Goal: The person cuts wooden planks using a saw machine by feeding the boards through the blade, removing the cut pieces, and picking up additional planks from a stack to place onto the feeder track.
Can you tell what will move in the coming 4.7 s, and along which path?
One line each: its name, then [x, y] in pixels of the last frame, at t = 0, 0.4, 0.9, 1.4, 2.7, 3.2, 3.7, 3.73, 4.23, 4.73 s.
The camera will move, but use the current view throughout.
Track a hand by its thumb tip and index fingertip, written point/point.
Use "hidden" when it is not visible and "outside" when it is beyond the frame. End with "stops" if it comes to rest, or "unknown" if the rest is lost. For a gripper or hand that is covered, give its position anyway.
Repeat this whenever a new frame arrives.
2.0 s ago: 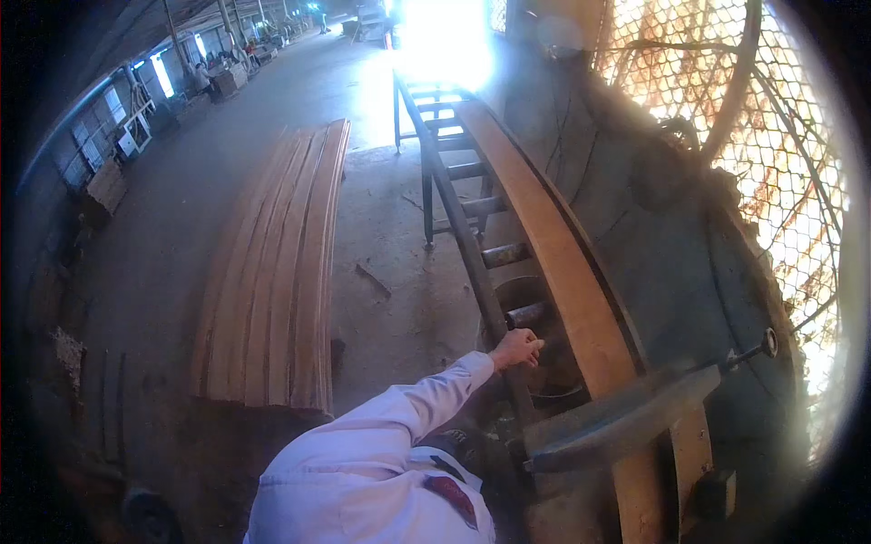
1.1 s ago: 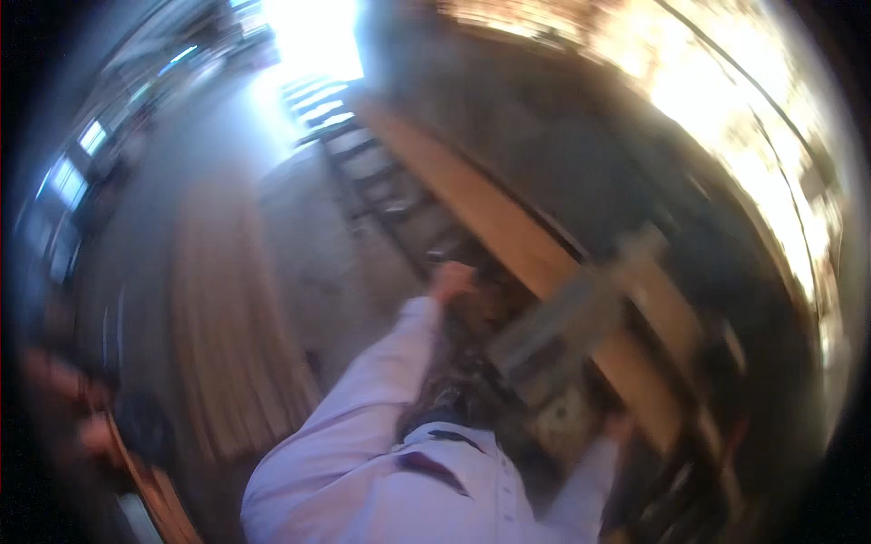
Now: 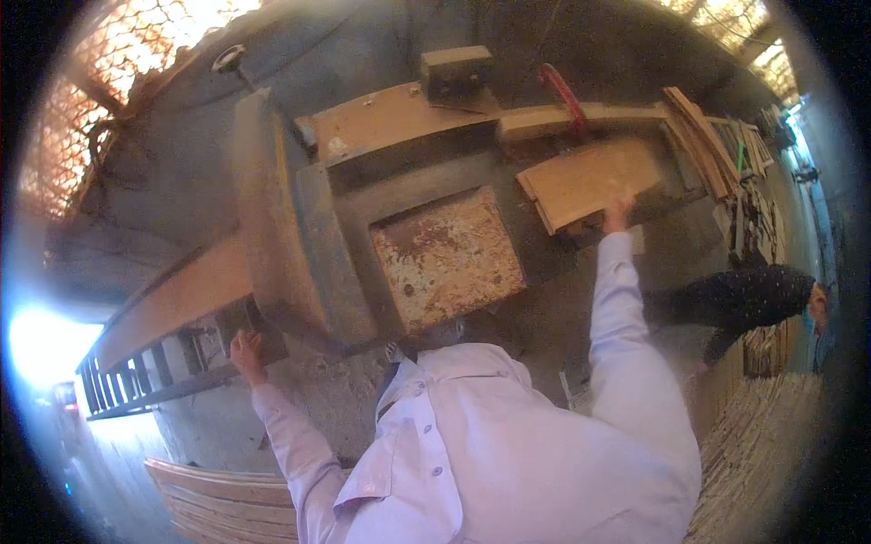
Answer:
long stacked wooden planks: [188, 295] [188, 295] [188, 295] [182, 310] [204, 275] [203, 279] [217, 258] [216, 259] [244, 251] [208, 297]
short cut wooden boards: [588, 182] [607, 178] [607, 178] [607, 178] [607, 178] hidden hidden hidden hidden hidden
left hand: [241, 331]/[245, 330] [242, 330]/[248, 330] [260, 325]/[259, 325] [240, 309]/[230, 300] [258, 298]/[255, 291] [237, 309]/[229, 297] [246, 292]/[256, 290] [246, 291]/[256, 289] [259, 300]/[243, 288] [247, 285]/[255, 291]
right hand: [609, 185]/[615, 181] [506, 231]/[519, 206] [544, 207]/[559, 191] [521, 225]/[537, 207] [515, 222]/[534, 204] [519, 221]/[535, 204] [519, 221]/[536, 204] [519, 221]/[535, 204] [522, 222]/[536, 204] [527, 218]/[539, 203]

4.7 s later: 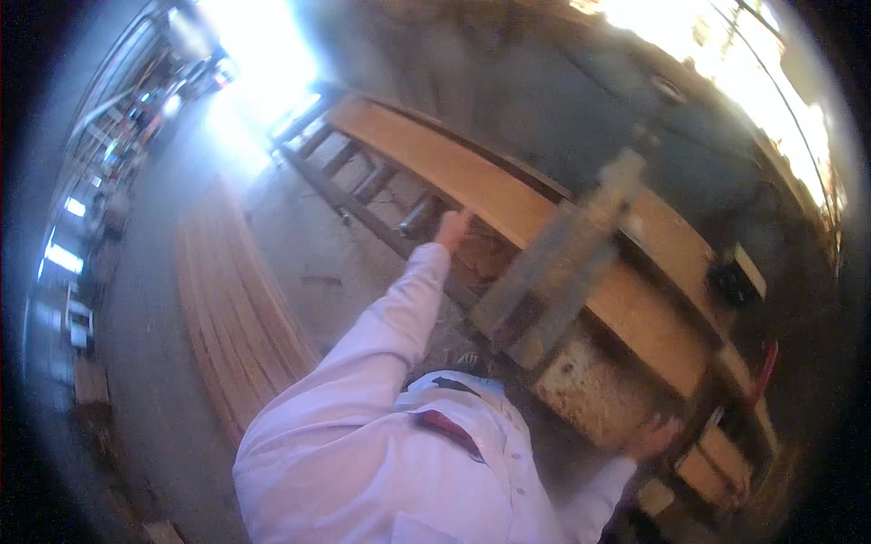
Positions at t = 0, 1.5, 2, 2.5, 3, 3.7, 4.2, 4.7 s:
long stacked wooden planks: [517, 211] [456, 168] [454, 166] [439, 162] [502, 193] [594, 267] [611, 279] [605, 276]
short cut wooden boards: hidden [634, 367] [715, 458] [732, 476] stops
left hand: [477, 209]/[471, 217] [469, 229]/[473, 207] [473, 221]/[474, 212] [443, 196]/[442, 191] [487, 216]/[487, 216] [462, 244]/[470, 247] [465, 226]/[467, 225] [470, 233]/[468, 217]
right hand: [660, 416]/[674, 417] [607, 387]/[612, 381] [704, 474]/[709, 473] [658, 413]/[676, 415] [660, 423]/[676, 426] [670, 400]/[683, 406] [681, 378]/[690, 388] [683, 383]/[694, 391]

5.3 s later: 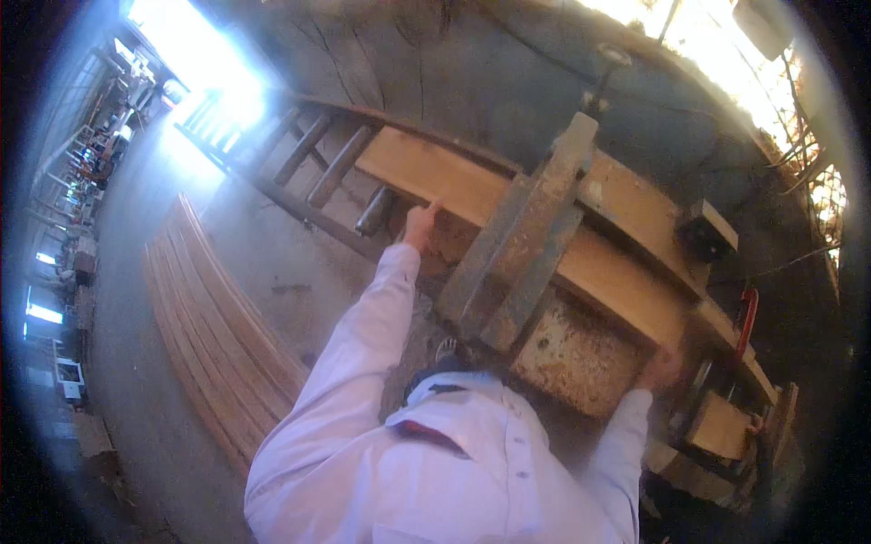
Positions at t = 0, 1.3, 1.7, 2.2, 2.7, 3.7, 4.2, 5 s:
long stacked wooden planks: [497, 204] [493, 199] [508, 203] [516, 205] [450, 180] [414, 162] [513, 303] [615, 289]
short cut wooden boards: hidden hidden hidden hidden [623, 334] [650, 392] [705, 437] [708, 418]
left hand: [454, 208]/[445, 214] [463, 205]/[453, 217] [465, 203]/[453, 215] [442, 206]/[427, 214] [460, 207]/[469, 207] [543, 140]/[546, 132] [425, 320]/[422, 306] [607, 317]/[602, 307]
right hand: [669, 351]/[679, 359] [675, 349]/[678, 362] [674, 347]/[680, 355] [645, 364]/[652, 363] [598, 344]/[615, 340] [656, 422]/[652, 413] [706, 426]/[703, 426] [655, 359]/[668, 356]

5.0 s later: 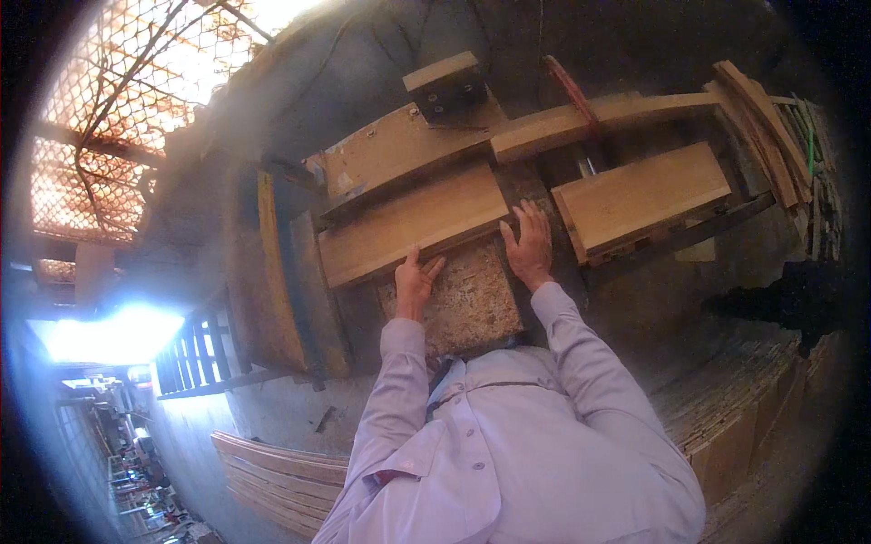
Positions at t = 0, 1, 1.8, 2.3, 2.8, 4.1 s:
long stacked wooden planks: [412, 223] [416, 225] [415, 224] [424, 248] [445, 267] [582, 205]
left hand: [430, 249]/[425, 244] [423, 243]/[436, 250] [415, 243]/[422, 244] [419, 268]/[423, 261] [442, 285]/[446, 281] [418, 269]/[411, 269]
right hand: [506, 226]/[519, 207] [500, 204]/[517, 188] [497, 204]/[517, 186] [517, 256]/[532, 240] [549, 278]/[561, 249] [622, 212]/[622, 204]

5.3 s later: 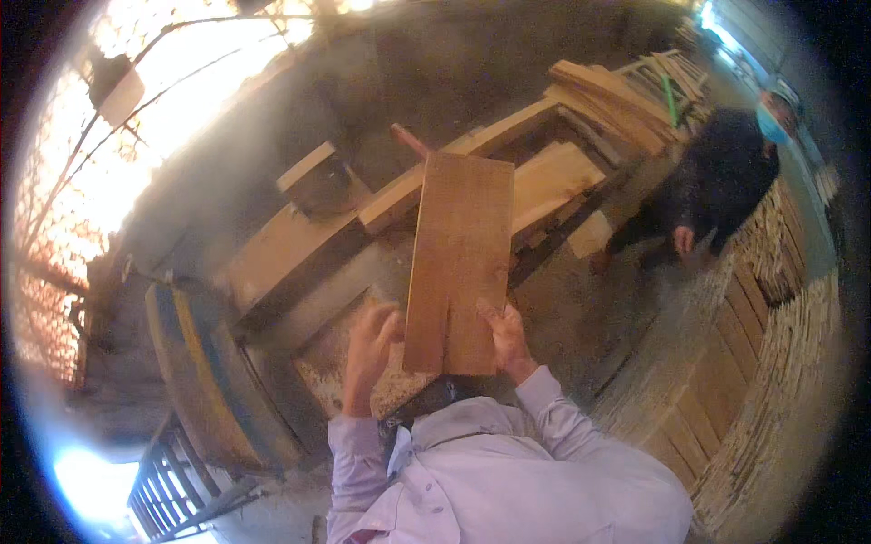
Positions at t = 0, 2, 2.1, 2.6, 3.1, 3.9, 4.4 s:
left hand: [395, 316]/[398, 309] [512, 511]/[520, 510] [505, 507]/[512, 506] [512, 521]/[522, 517] [511, 529]/[518, 524] [498, 539]/[503, 534] outside
right hand: [484, 306]/[478, 300] [509, 407]/[510, 397] [492, 401]/[496, 391] [423, 430]/[424, 425] [437, 426]/[437, 413] [402, 507]/[399, 499] [392, 513]/[387, 510]

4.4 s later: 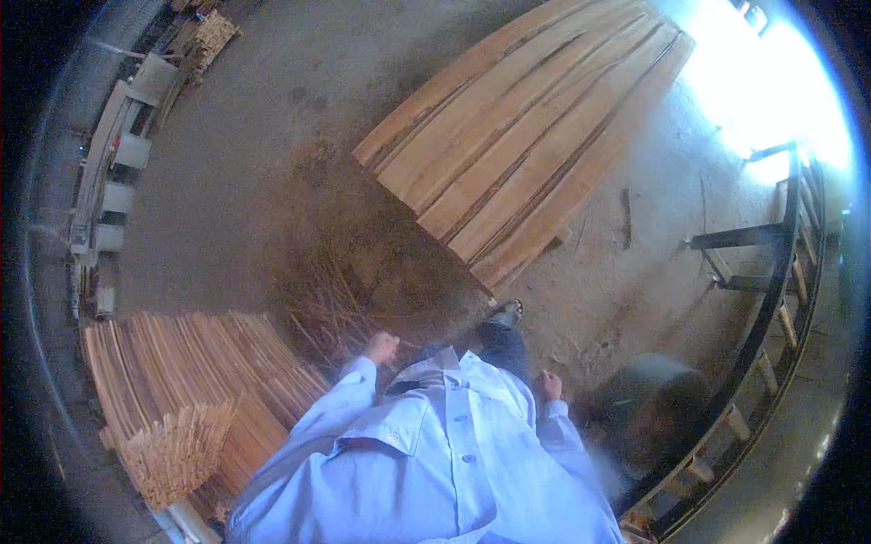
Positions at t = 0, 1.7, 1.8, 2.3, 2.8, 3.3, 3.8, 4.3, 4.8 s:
long wooden plank: [497, 95] [466, 95] [464, 90] [487, 78] [553, 200] [557, 318] [604, 342] [655, 360] [721, 424]
left hand: [400, 347]/[392, 347] [379, 180]/[379, 180] [369, 175]/[371, 182] [390, 183]/[396, 188] [445, 373]/[439, 372] [528, 304]/[525, 306] [578, 293]/[583, 298] [632, 335]/[635, 335] [682, 442]/[694, 430]
right hand: [536, 372]/[542, 367] [439, 308]/[437, 308] [433, 313]/[432, 318] [414, 246]/[415, 250] [477, 384]/[479, 375] outside outside outside outside

